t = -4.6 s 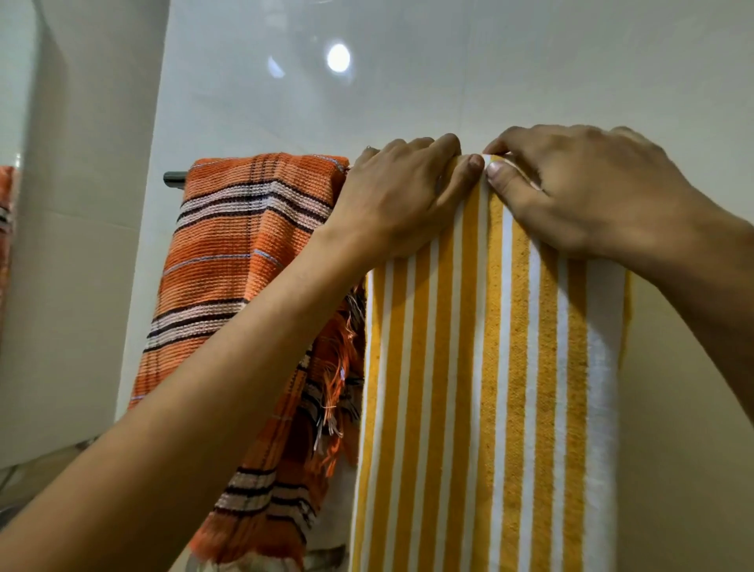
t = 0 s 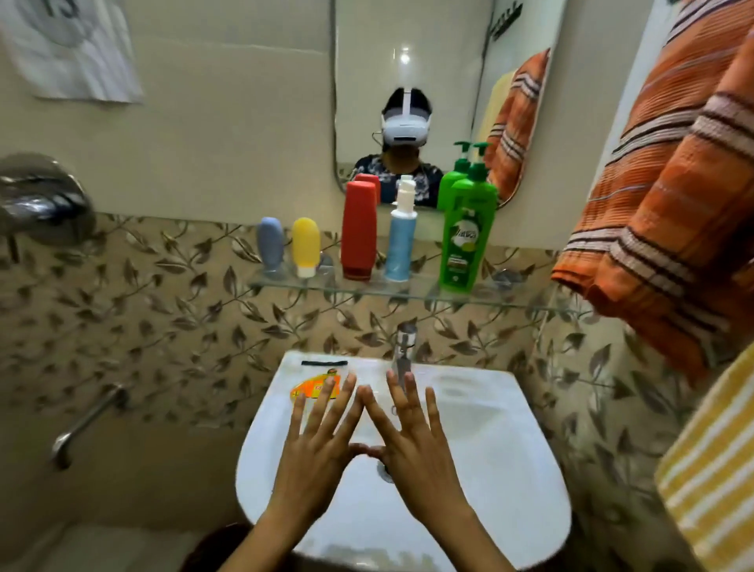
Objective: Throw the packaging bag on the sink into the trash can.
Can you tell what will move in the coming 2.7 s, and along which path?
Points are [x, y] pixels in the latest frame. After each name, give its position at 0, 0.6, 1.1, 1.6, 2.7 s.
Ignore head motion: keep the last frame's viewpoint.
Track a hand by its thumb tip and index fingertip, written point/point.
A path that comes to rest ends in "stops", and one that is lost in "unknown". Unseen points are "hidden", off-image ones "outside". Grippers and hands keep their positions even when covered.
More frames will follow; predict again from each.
small orange and yellow packaging bag: [320, 381] [320, 381] [320, 381] [310, 382] [179, 525]

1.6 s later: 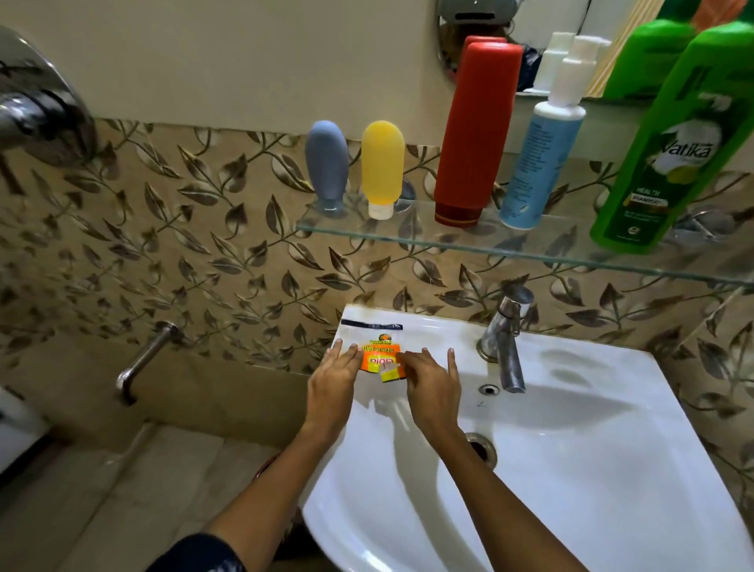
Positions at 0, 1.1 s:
small orange and yellow packaging bag: [378, 354] [238, 493]
left hand: [348, 385]/[356, 356] [216, 510]/[217, 505]
right hand: [412, 366]/[398, 354] [263, 506]/[262, 496]

